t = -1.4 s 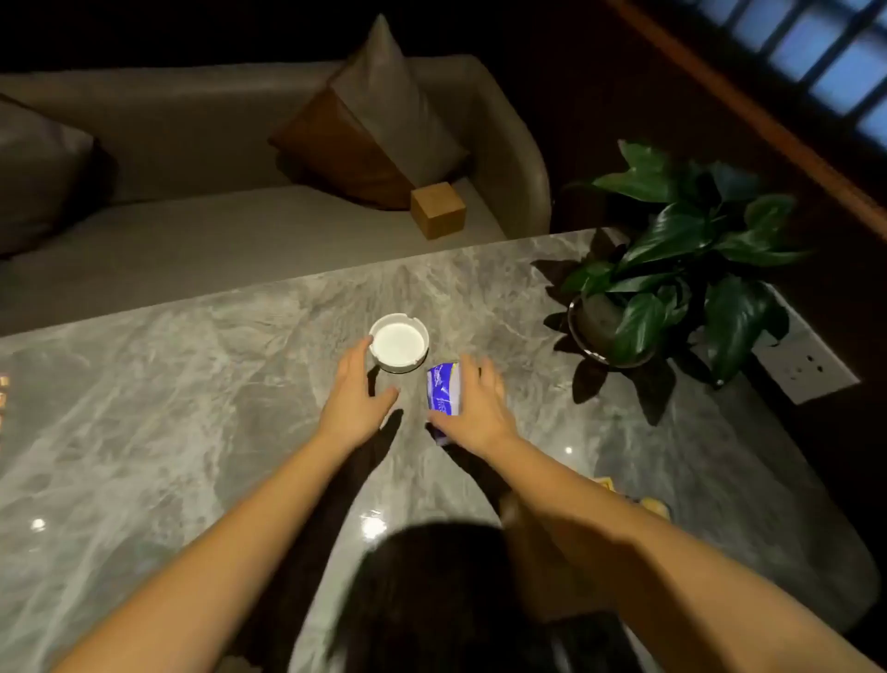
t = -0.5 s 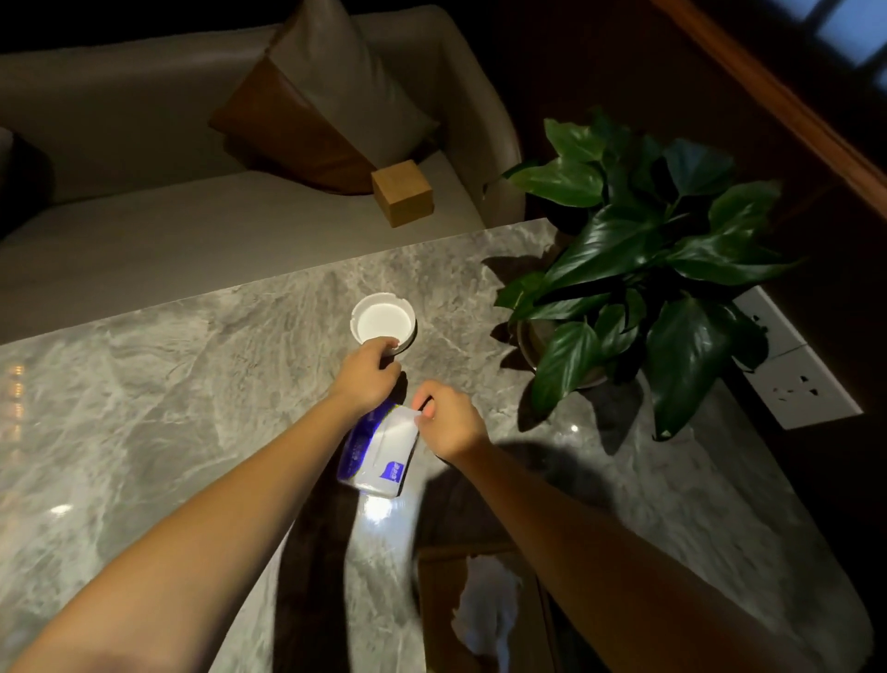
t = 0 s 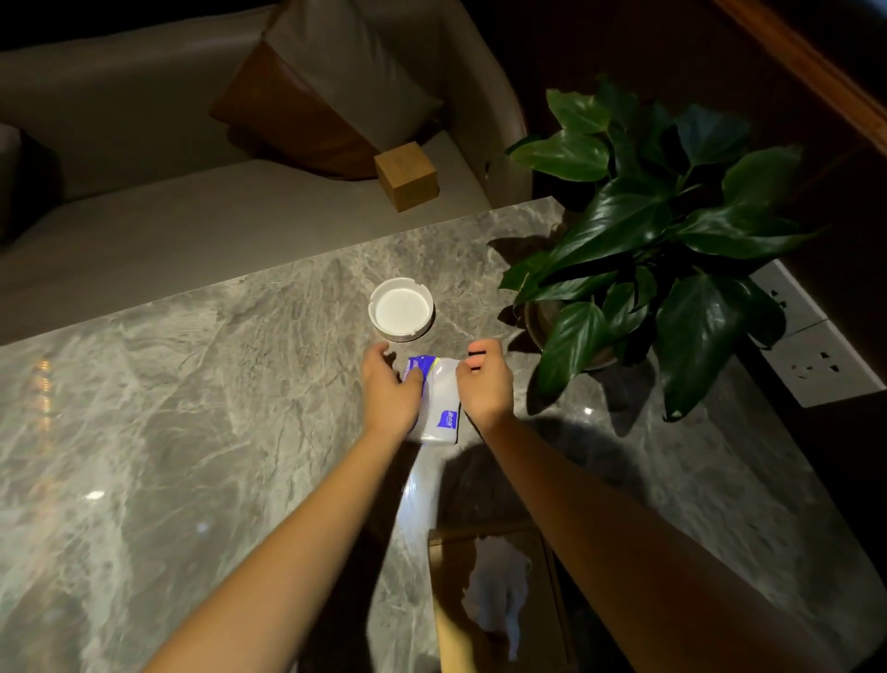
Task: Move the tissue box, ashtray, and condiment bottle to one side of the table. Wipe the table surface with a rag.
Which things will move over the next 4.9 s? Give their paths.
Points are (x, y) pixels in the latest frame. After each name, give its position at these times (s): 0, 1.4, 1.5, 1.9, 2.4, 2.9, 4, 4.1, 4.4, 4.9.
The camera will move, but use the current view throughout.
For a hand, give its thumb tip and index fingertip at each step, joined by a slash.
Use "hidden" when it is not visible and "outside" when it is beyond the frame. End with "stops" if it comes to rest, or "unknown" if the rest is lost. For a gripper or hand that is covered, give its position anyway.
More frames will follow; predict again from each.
blue and white tissue pack: (432, 398) (455, 414) stops
dark condiment bottle with gold cap: hidden (611, 565) (624, 561) (670, 534) (684, 524) (684, 524) hidden hidden hidden hidden
left hand: (413, 371)/(391, 344) (615, 598)/(584, 533) (631, 595)/(606, 531) (673, 559)/(647, 510) (577, 495)/(535, 490) (367, 573)/(369, 568) outside outside outside outside
right hand: (465, 368)/(468, 353) (616, 508)/(604, 523) (623, 507)/(608, 531) (692, 510)/(678, 528) (620, 446)/(602, 435) (365, 510)/(356, 532) outside outside outside outside

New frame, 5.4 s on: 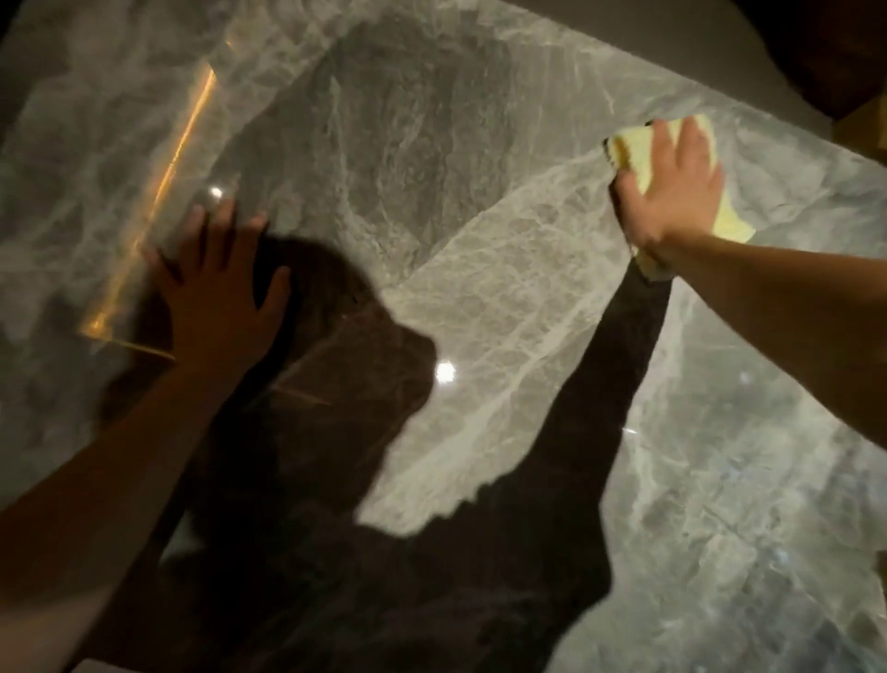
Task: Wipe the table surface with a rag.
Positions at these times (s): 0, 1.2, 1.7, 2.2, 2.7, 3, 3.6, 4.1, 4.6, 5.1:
folded yellow rag: (675, 191) (392, 462) (380, 116) (391, 364) (392, 596) (281, 413) (190, 236) (350, 532) (430, 587) (716, 365)
left hand: (281, 270)/(255, 218) (281, 267)/(255, 215) (269, 262)/(256, 216) (261, 263)/(255, 217) (185, 382)/(176, 328) (120, 402)/(73, 357) (102, 401)/(77, 354) (110, 413)/(77, 357) (476, 366)/(491, 311) (624, 307)/(633, 260)
right hand: (624, 171)/(660, 126) (340, 496)/(310, 453) (322, 138)/(305, 67) (347, 439)/(306, 373) (351, 659)/(305, 639) (232, 504)/(178, 443) (123, 309)/(86, 223) (303, 630)/(265, 554) (396, 642)/(376, 581) (679, 370)/(692, 311)

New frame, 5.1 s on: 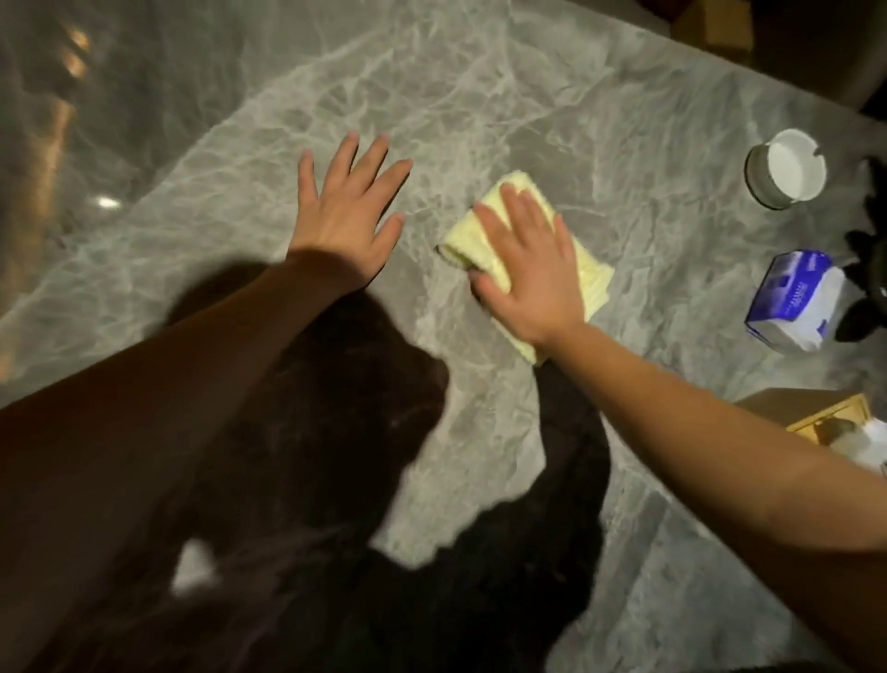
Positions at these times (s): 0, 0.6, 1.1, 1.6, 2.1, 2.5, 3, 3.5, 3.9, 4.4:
folded yellow rag: (525, 264) (635, 106) (425, 279) (360, 298) (476, 16) (471, 58) (417, 449) (555, 408) (623, 208) (659, 147)
left hand: (398, 211)/(403, 159) (437, 162)/(428, 120) (410, 73)/(407, 74) (302, 114)/(308, 90) (316, 121)/(304, 77) (317, 131)/(308, 82) (425, 223)/(434, 178) (512, 254)/(527, 214) (541, 196)/(546, 163) (536, 208)/(542, 168)
right hand: (475, 271)/(482, 208) (588, 95)/(605, 46) (355, 312)/(361, 238) (312, 334)/(286, 268) (423, 8)/outside (410, 81)/(414, 16) (355, 491)/(353, 407) (497, 416)/(510, 351) (579, 191)/(612, 148) (622, 121)/(654, 87)

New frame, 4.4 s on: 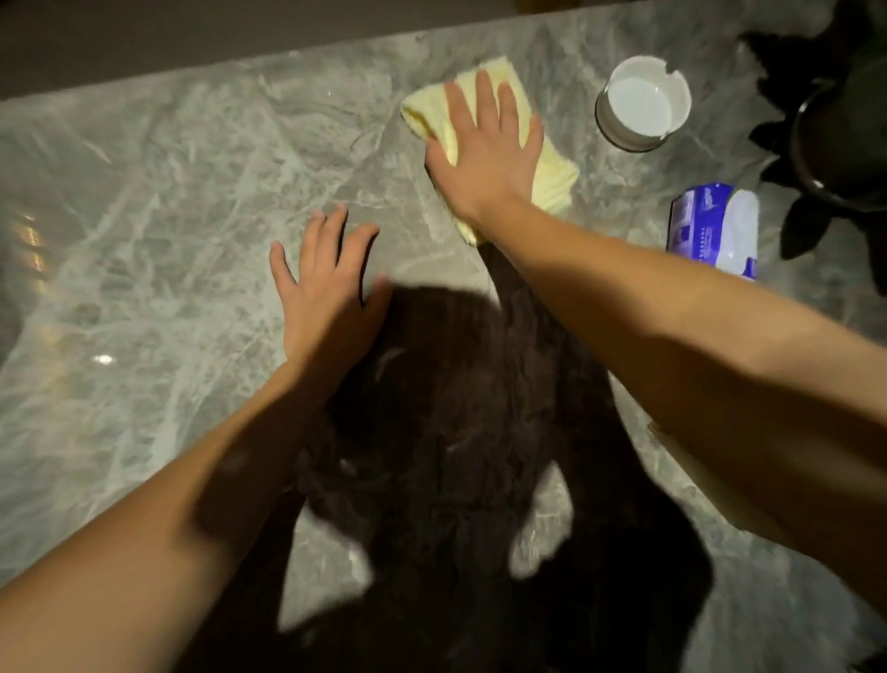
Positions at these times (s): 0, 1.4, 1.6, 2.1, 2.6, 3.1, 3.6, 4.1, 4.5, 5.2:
folded yellow rag: (489, 146) (495, 252) (488, 177) (476, 181) (496, 509) (471, 608) (364, 272) (308, 132) (388, 276) (556, 591)
left hand: (378, 277)/(367, 232) (392, 327)/(367, 265) (382, 315)/(358, 270) (388, 312)/(366, 277) (402, 483)/(415, 420) (296, 414)/(302, 349) (248, 260)/(236, 202) (244, 231)/(228, 178) (296, 355)/(296, 294) (316, 507)/(348, 421)
right hand: (433, 142)/(454, 88) (438, 253)/(457, 193) (428, 169)/(439, 124) (414, 192)/(416, 137) (426, 522)/(432, 450) (395, 617)/(416, 534) (297, 281)/(303, 213) (242, 136)/(243, 75) (334, 295)/(329, 234) (506, 582)/(523, 507)

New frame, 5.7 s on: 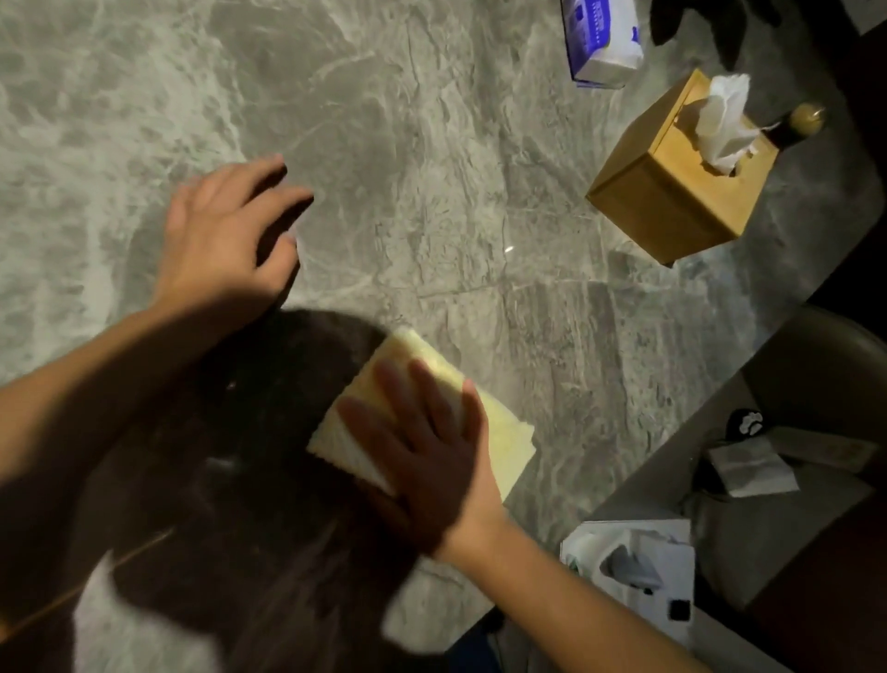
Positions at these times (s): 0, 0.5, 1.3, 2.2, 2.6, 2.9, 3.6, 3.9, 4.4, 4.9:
folded yellow rag: (421, 433) (444, 114) (315, 415) (82, 351) outside (7, 265) (328, 590) (369, 390) (415, 115) (422, 99)
left hand: (292, 234)/(306, 186) (290, 233)/(299, 182) (148, 372)/(141, 301) outside outside outside (227, 397)/(200, 312) (242, 298)/(221, 227) (273, 242)/(261, 183) (270, 269)/(255, 203)
right hand: (356, 476)/(351, 400) (392, 130)/(399, 59) (245, 478)/(228, 392) (23, 430)/outside outside outside (278, 668)/(235, 607) (298, 431)/(291, 355) (351, 110)/(372, 57) (359, 104)/(369, 50)

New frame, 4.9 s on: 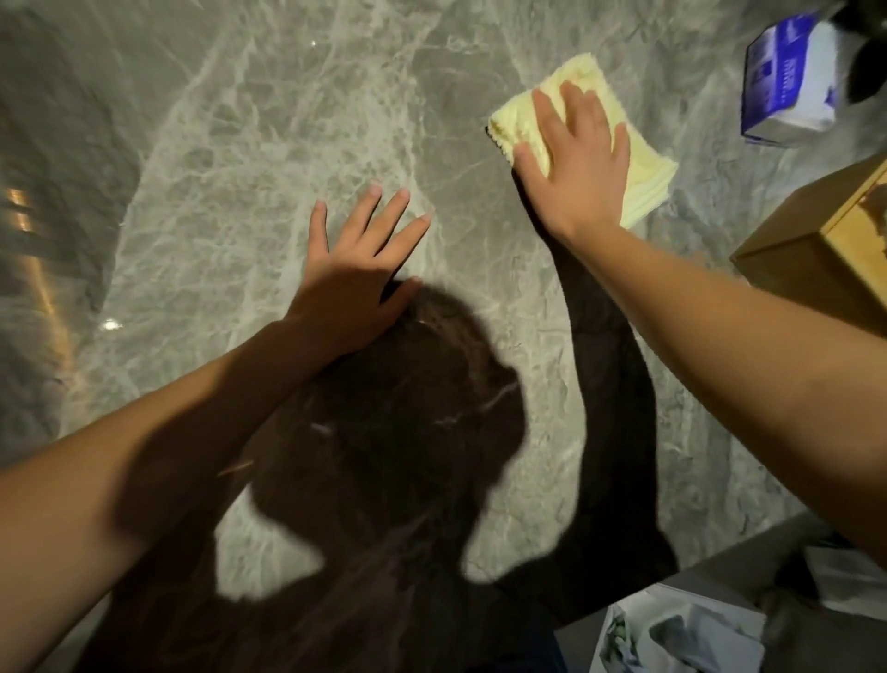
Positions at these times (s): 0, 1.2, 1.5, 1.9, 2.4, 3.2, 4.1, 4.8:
folded yellow rag: (582, 146) (658, 421) (738, 343) (705, 367) (492, 468) (369, 517) (269, 547) outside
left hand: (416, 282)/(415, 222) (488, 371)/(508, 315) (521, 342)/(540, 289) (481, 351)/(495, 298) (311, 452)/(310, 390) (182, 524)/(144, 481) (63, 587)/(31, 543) outside
right hand: (523, 145)/(542, 95) (594, 418)/(619, 364) (681, 328)/(715, 282) (645, 354)/(670, 302) (457, 522)/(414, 470) (379, 586)/(309, 576) (277, 615)/(209, 609) outside

